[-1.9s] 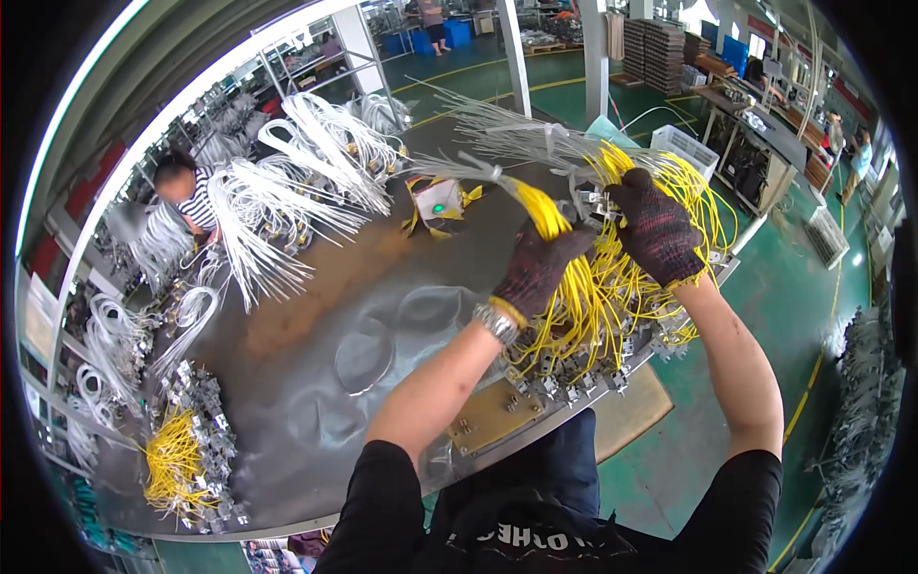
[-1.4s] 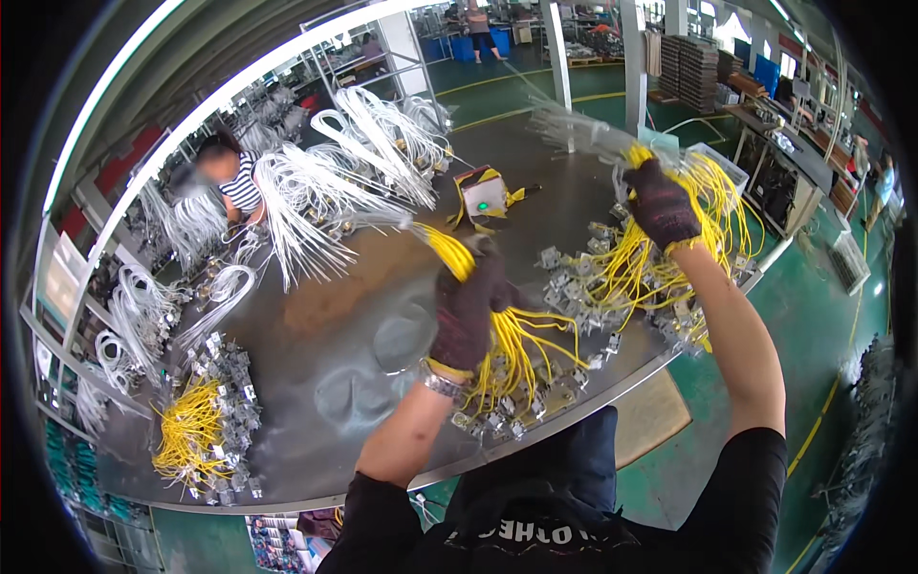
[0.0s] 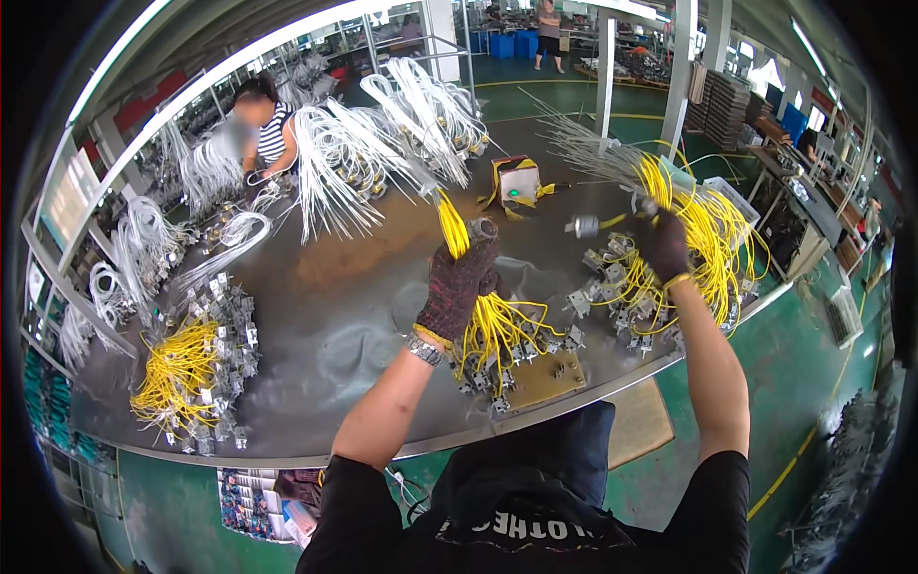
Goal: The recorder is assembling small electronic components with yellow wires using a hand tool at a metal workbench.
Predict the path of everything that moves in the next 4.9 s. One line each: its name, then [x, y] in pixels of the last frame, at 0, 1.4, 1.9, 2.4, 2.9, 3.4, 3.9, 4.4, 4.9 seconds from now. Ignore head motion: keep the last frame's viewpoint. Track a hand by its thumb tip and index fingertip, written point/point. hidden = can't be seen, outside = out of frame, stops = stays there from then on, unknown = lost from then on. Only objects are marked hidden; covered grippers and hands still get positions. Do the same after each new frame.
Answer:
small tied bundle of yellow wires with metal parts: [488, 313] [429, 335] [421, 328] [426, 327] [434, 307] [463, 296] [479, 296] stops
large bunch of yellow wires with metal parts: [688, 255] [657, 271] stops
yellow-handled pliers: hidden [561, 444] [561, 446] [553, 448] [546, 447] [544, 449] [547, 439] [553, 377] [527, 380]
small metal component on a yellow wire: hidden hidden hidden [476, 376] [476, 376] [476, 376] [473, 380] [525, 379] [510, 369]
left hand: [490, 242]/[492, 239] [360, 309]/[344, 300] [488, 366]/[478, 318] [497, 357]/[492, 309] [509, 335]/[501, 287] [549, 310]/[528, 263] [475, 409]/[465, 368] [529, 402]/[523, 368] [531, 388]/[522, 360]
right hand: [631, 218]/[641, 217] [550, 469]/[547, 460] [544, 471]/[544, 464] [533, 472]/[537, 464] [528, 470]/[535, 462] [527, 471]/[535, 462] [528, 457]/[531, 447] [531, 392]/[537, 372] [522, 389]/[528, 368]

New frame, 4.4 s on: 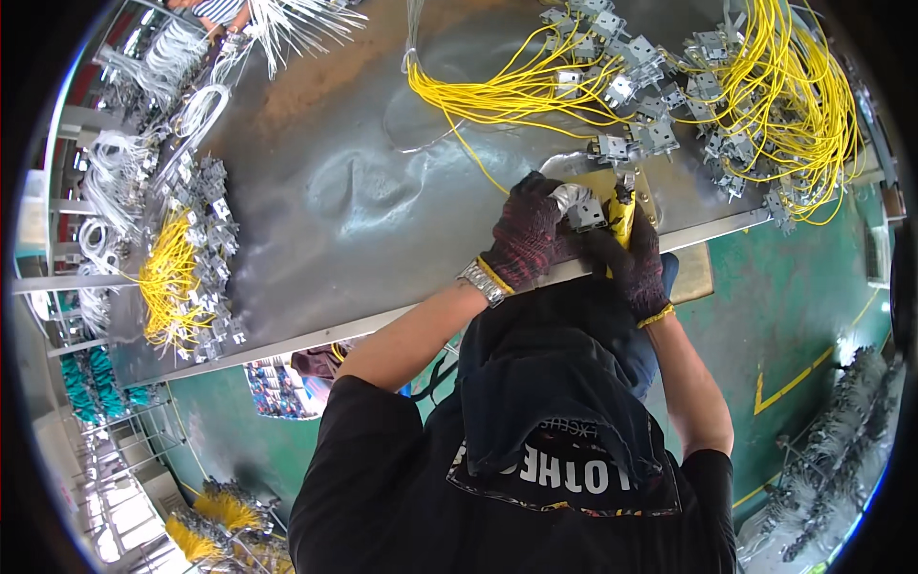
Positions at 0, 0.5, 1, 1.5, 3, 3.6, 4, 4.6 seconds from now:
yellow-handled pliers: [621, 215] [586, 215] [608, 222] [626, 234] [609, 276] [603, 280] [628, 262] [600, 183]
small metal component on a yellow wire: [585, 214] [563, 197] [578, 206] [581, 204] [573, 203] [570, 208] [567, 205] hidden
small metal component on a yellow wire: [611, 148] [611, 148] [611, 148] [611, 148] [611, 148] [611, 148] [611, 148] [578, 157]
left hand: [585, 243]/[579, 195] [588, 224]/[577, 183] [595, 256]/[586, 191] [580, 198]/[588, 190] [581, 215]/[574, 164] [580, 225]/[567, 180] [573, 224]/[559, 178] [573, 200]/[561, 157]
right hand: [591, 233]/[597, 203] [579, 227]/[588, 198] [597, 242]/[601, 201] [643, 254]/[636, 218] [635, 276]/[589, 282] [619, 282]/[587, 287] [612, 289]/[601, 273] [582, 206]/[585, 196]

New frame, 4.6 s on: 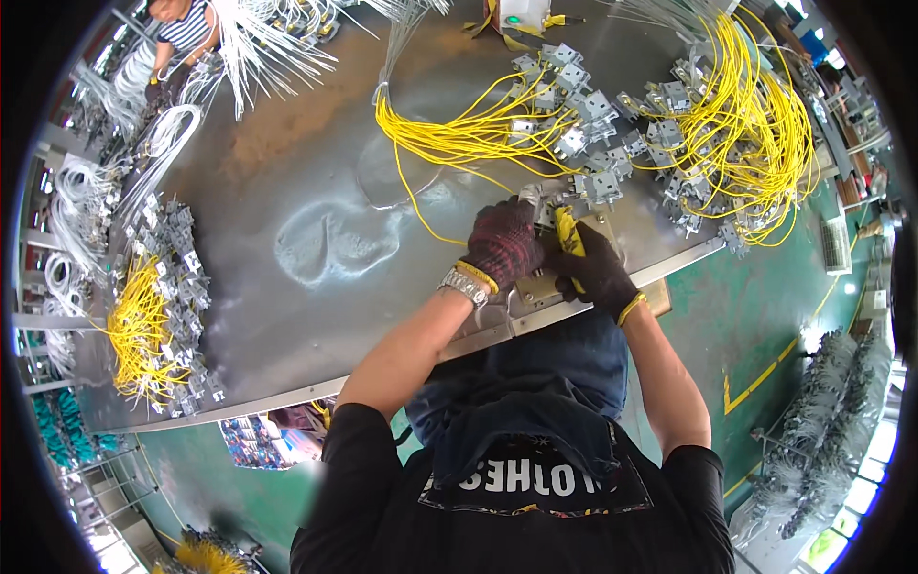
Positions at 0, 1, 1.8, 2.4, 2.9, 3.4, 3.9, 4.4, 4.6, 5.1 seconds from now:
yellow-handled pliers: [568, 234] [555, 263] [599, 290] [603, 277] [589, 320] [654, 225] [609, 216] [598, 247] [575, 265] [578, 255]
small metal component on a yellow wire: [546, 210] [538, 239] [562, 263] [565, 260] [554, 259] [526, 286] hidden hidden hidden hidden
small metal component on a yellow wire: hidden hidden hidden hidden hidden [603, 190] [595, 185] [572, 239] [549, 263] [550, 252]
left hand: [541, 248]/[528, 207] [556, 288]/[545, 242] [570, 296]/[560, 256] [570, 295]/[555, 252] [550, 281]/[558, 241] [542, 312]/[522, 282] [555, 266]/[557, 197] [548, 276]/[560, 211] [527, 302]/[539, 244] [538, 302]/[546, 232]
right hand: [552, 257]/[553, 246] [547, 285]/[559, 260] [613, 307]/[606, 275] [611, 295]/[611, 264] [604, 328]/[571, 315] [626, 234]/[630, 223] [594, 233]/[605, 209] [569, 255]/[583, 238] [552, 281]/[561, 262] [553, 273]/[562, 251]

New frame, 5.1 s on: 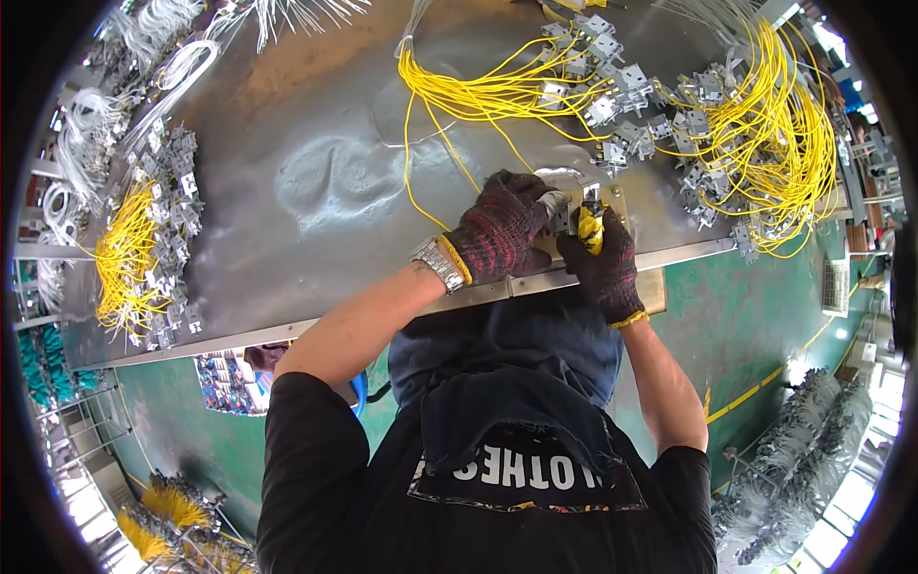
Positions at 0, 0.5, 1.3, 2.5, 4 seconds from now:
yellow-handled pliers: [590, 225] [594, 225] [599, 237] [593, 238] [612, 269]
small metal component on a yellow wire: [562, 215] [579, 198] [559, 223] [553, 219] [568, 223]
left hand: [543, 266]/[560, 196] [560, 245]/[561, 211] [562, 252]/[562, 217] [558, 260]/[552, 232] [558, 254]/[573, 207]
right hand: [561, 239]/[574, 218] [571, 239]/[587, 212] [608, 256]/[601, 228] [591, 267]/[601, 230] [589, 279]/[586, 268]

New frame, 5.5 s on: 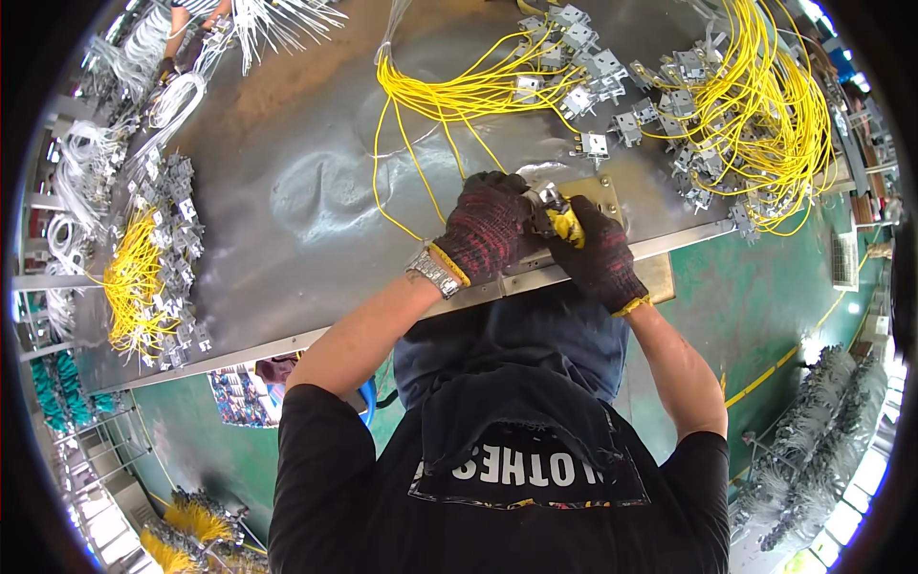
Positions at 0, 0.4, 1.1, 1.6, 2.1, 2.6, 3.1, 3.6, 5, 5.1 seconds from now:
yellow-handled pliers: [564, 222] [558, 223] [528, 227] [595, 244] [577, 236] [575, 227] [564, 238] [588, 236] [587, 295] [586, 295]
small metal component on a yellow wire: [545, 198] [540, 200] [500, 206] [539, 218] [541, 217] [544, 205] [529, 210] [558, 217] [549, 220] [548, 221]
left hand: [540, 243]/[531, 200] [537, 243]/[521, 212] [535, 248]/[529, 197] [553, 251]/[544, 215] [557, 253]/[546, 216] [560, 246]/[538, 216] [548, 250]/[533, 219] [566, 255]/[553, 213] [552, 250]/[563, 204] [551, 250]/[562, 203]
right hand: [550, 241]/[559, 212] [545, 239]/[558, 216] [530, 249]/[535, 204] [595, 250]/[583, 228] [589, 267]/[585, 228] [587, 255]/[583, 220] [578, 263]/[573, 227] [602, 260]/[593, 219] [604, 289]/[568, 285] [604, 288]/[567, 285]

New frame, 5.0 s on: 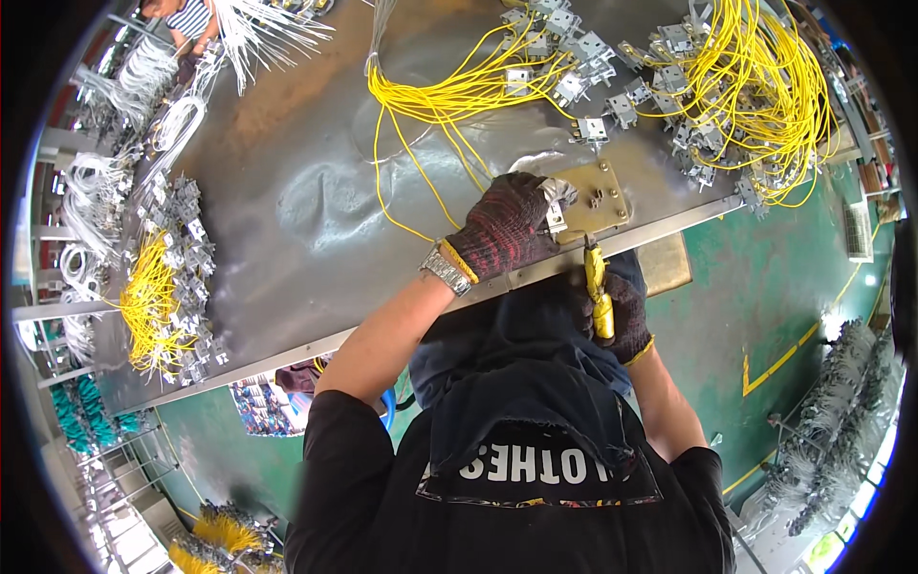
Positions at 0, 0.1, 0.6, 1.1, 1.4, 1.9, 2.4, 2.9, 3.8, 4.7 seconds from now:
yellow-handled pliers: [597, 284] [596, 284] [623, 150] [570, 190] [588, 191] [576, 204] [568, 219] [610, 225] [595, 221] [641, 55]
small metal component on a yellow wire: [554, 211] [552, 212] [513, 235] hidden hidden hidden hidden hidden hidden hidden
small metal component on a yellow wire: [591, 131] [591, 131] [591, 131] [535, 188] [562, 191] [549, 202] [553, 199] [554, 207] [561, 195] [535, 225]
left hand: [559, 241]/[565, 194] [557, 241]/[564, 193] [530, 270]/[510, 239] [552, 229]/[529, 158] [541, 248]/[536, 180] [538, 248]/[534, 195] [544, 244]/[536, 189] [561, 237]/[557, 191] [571, 235]/[562, 194] [537, 279]/[518, 227]
right hand: [614, 277]/[577, 275] [613, 276]/[577, 275] [604, 171]/[609, 158] [548, 212]/[550, 196] [556, 208]/[571, 175] [553, 217]/[565, 192] [547, 228]/[561, 204] [621, 253]/[610, 214] [610, 238]/[606, 207] [622, 73]/[631, 67]

